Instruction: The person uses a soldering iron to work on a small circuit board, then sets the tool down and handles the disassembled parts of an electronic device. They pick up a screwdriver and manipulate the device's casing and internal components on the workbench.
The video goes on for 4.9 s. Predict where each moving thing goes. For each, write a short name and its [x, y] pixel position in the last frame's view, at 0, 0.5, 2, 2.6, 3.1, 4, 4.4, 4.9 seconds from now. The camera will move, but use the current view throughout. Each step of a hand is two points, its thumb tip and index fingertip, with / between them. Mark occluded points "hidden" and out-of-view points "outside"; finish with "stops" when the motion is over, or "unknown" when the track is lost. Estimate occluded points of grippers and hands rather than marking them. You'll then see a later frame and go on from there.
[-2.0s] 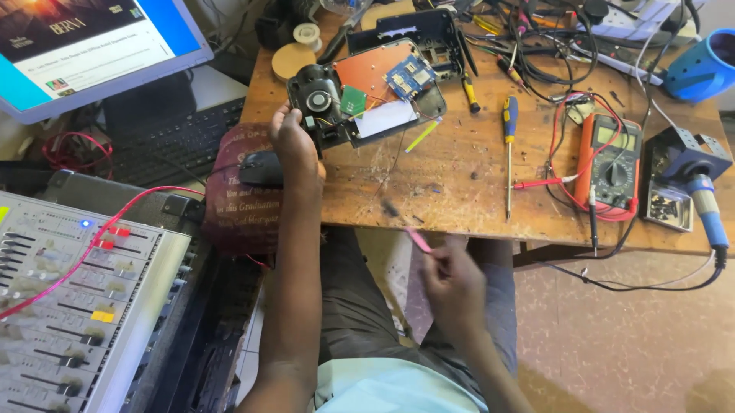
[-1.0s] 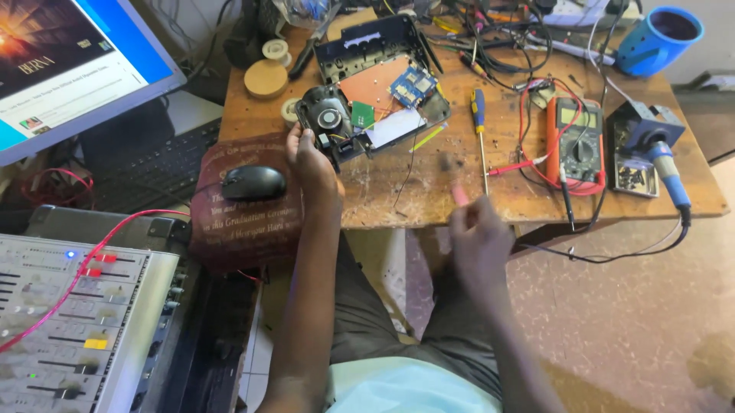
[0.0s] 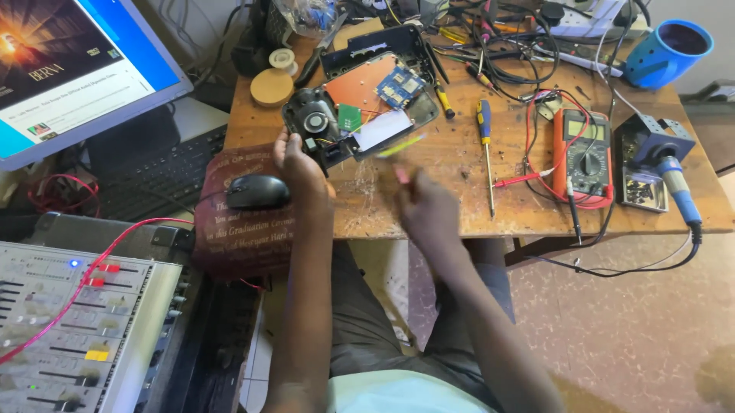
device panel with speaker and circuit boards: [361, 108] [360, 105] [365, 110] [359, 119] [362, 115] [393, 127] [384, 125] [371, 124]
pink and black toothbrush: [402, 174] [420, 173] [457, 221] [490, 220] [473, 206] [480, 192] [471, 183] [422, 218]
left hand: [291, 136]/[286, 126] [292, 133]/[287, 122] [297, 135]/[292, 124] [291, 142]/[287, 132] [297, 135]/[292, 126] [320, 139]/[315, 126] [312, 141]/[307, 130] [297, 143]/[294, 129]
right hand: [396, 186]/[407, 193] [411, 186]/[420, 197] [461, 242]/[468, 247] [492, 238]/[500, 245] [475, 218]/[481, 224] [470, 198]/[475, 205] [470, 184]/[477, 197] [417, 231]/[423, 238]

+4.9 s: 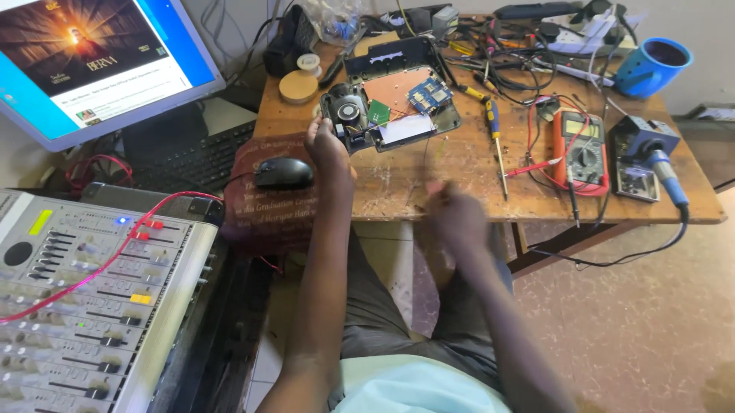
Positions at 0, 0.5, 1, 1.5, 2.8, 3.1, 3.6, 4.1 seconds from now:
device panel with speaker and circuit boards: [389, 110] [389, 90] [390, 90] [395, 93] [428, 142] [424, 147] [413, 144] [410, 130]
pink and black toothbrush: [434, 189] [457, 148] [418, 162] [458, 155] [480, 204] [498, 202] [460, 229] [430, 230]
left hand: [324, 123]/[320, 113] [321, 108]/[318, 97] [322, 107]/[319, 98] [328, 108]/[324, 98] [365, 146]/[364, 138] [360, 154]/[361, 145] [350, 155]/[348, 145] [343, 140]/[339, 131]
right hand: [430, 199]/[434, 209] [452, 159]/[457, 164] [413, 162]/[417, 159] [453, 159]/[454, 169] [479, 216]/[485, 219] [493, 217]/[500, 222] [460, 249]/[468, 249] [430, 248]/[440, 248]

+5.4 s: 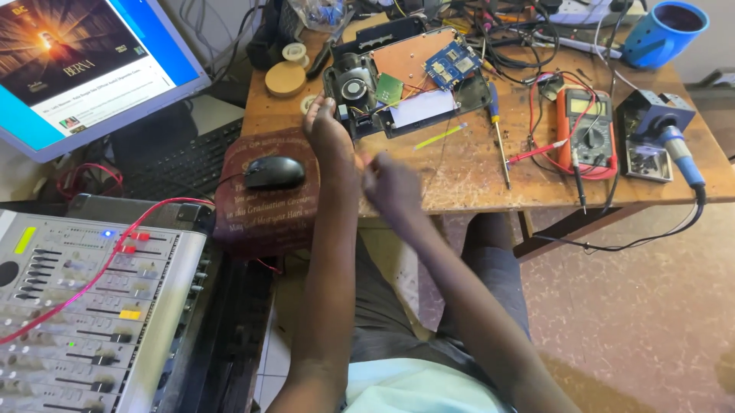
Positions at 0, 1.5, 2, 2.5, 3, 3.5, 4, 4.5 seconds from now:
device panel with speaker and circuit boards: [407, 84] [382, 132] [389, 139] [395, 142] [392, 147] [394, 143] [400, 143] [409, 146]
pink and black toothbrush: [365, 161] [482, 148] [460, 107] stops
black plastic casing shell: [385, 32] [385, 32] [385, 32] [385, 32] [385, 32] [385, 32] [385, 32] [387, 51]
left hand: [324, 105]/[322, 92] [308, 143]/[309, 131] [320, 151]/[319, 142] [330, 148]/[330, 140] [334, 154]/[332, 143] [354, 128]/[346, 140] [357, 123]/[341, 136] [360, 87]/[341, 68]
right hand: [364, 164]/[371, 173] [482, 165]/[493, 167] [458, 170]/[456, 160] [442, 157]/[447, 157] [444, 155]/[454, 145] [449, 156]/[453, 151] [457, 141]/[461, 139] [457, 127]/[461, 122]

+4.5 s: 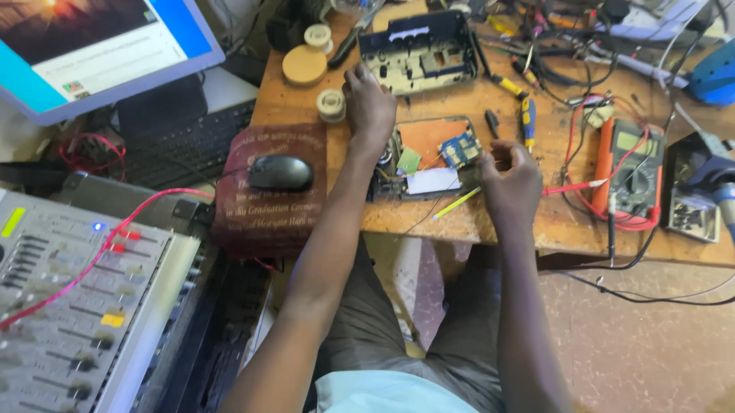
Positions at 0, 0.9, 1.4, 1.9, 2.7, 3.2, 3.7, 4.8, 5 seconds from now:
device panel with speaker and circuit boards: [427, 158] [418, 157] [398, 147] [338, 111] [323, 109] stops
black plastic casing shell: [418, 53] [412, 52] [412, 52] [412, 52] [412, 52] [423, 53] [435, 52] [456, 125] [455, 138]
left hand: [383, 88]/[364, 63] [374, 148]/[336, 138] [349, 132]/[326, 122] [277, 83]/[262, 89] [270, 83]/[253, 89] [380, 32]/[360, 30] [401, 34]/[377, 28] [416, 111]/[381, 85] [424, 125]/[387, 95]
right hand: [485, 154]/[490, 148] [474, 158]/[486, 147] [449, 142]/[457, 137] [382, 107]/[391, 104] [366, 110]/[381, 102] [474, 81]/[482, 72] [483, 78]/[490, 75] [494, 164]/[519, 152] [492, 181]/[522, 167]

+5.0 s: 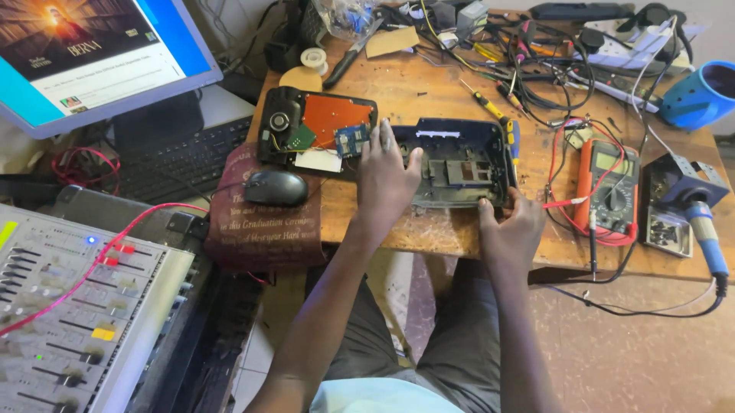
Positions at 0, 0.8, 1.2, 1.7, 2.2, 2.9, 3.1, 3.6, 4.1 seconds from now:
pink and black toothbrush: hidden hidden hidden [521, 168] [528, 173] [537, 179] [548, 177] [520, 156] hidden
black plastic casing shell: [448, 163] [442, 181] [435, 186] [427, 190] [420, 193] [441, 192] stops
blue and yellow screwdriver: [514, 162] [514, 162] [511, 160] [508, 142] [500, 152] [547, 152] [557, 158] [529, 148] [509, 137]
left hand: [418, 151]/[384, 122] [378, 195]/[381, 156] [372, 207]/[374, 167] [369, 209]/[366, 168] [361, 210]/[359, 169] [380, 202]/[384, 159] [377, 203]/[382, 162] [539, 141]/[510, 130] [526, 130]/[505, 143]
right hand: [483, 204]/[511, 191] [527, 184]/[531, 176] [505, 159]/[522, 148] [493, 154]/[496, 153] [484, 165]/[490, 171] [533, 160]/[532, 172] [536, 159]/[532, 180] [496, 165]/[498, 147] [492, 171]/[501, 152]

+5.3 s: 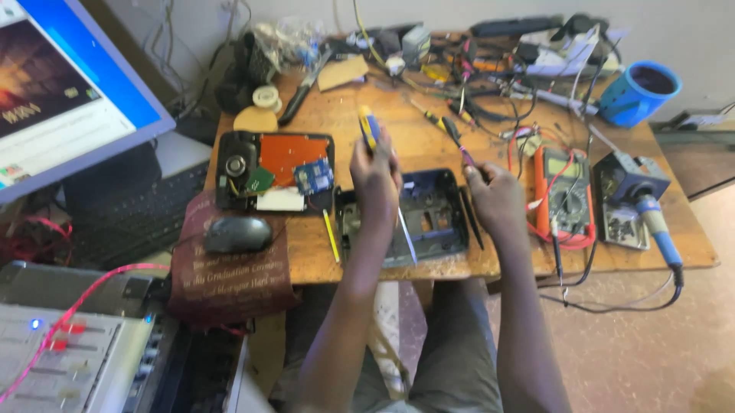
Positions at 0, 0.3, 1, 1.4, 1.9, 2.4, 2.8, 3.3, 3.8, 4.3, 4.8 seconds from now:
device panel with speaker and circuit boards: [276, 172] [276, 172] [276, 172] [276, 172] [276, 172] [276, 172] [276, 172] [276, 172] [274, 176] [279, 168] [278, 145]
pink and black toothbrush: [466, 157] [482, 154] [499, 149] stops
blue and yellow screwdriver: [382, 164] [411, 199] [456, 206] [479, 213] [480, 211] [473, 215] [488, 208] stops
left hand: [382, 131]/[390, 149] [423, 185]/[412, 165] [466, 196]/[454, 178] [467, 209]/[450, 191] [425, 262]/[424, 259] [422, 262]/[422, 259] [434, 262]/[433, 251] [396, 256]/[398, 250] [236, 182]/[224, 167] [216, 152]/[211, 161] [201, 131]/[201, 136]
right hand: [470, 170]/[465, 168] [482, 166]/[483, 158] [495, 163]/[506, 149] [486, 228]/[480, 217] [484, 225]/[486, 217] [477, 229]/[478, 224] [491, 221]/[496, 212] [464, 226]/[468, 214] [361, 174]/[362, 156] [331, 156]/[328, 148] [328, 133]/[321, 123]

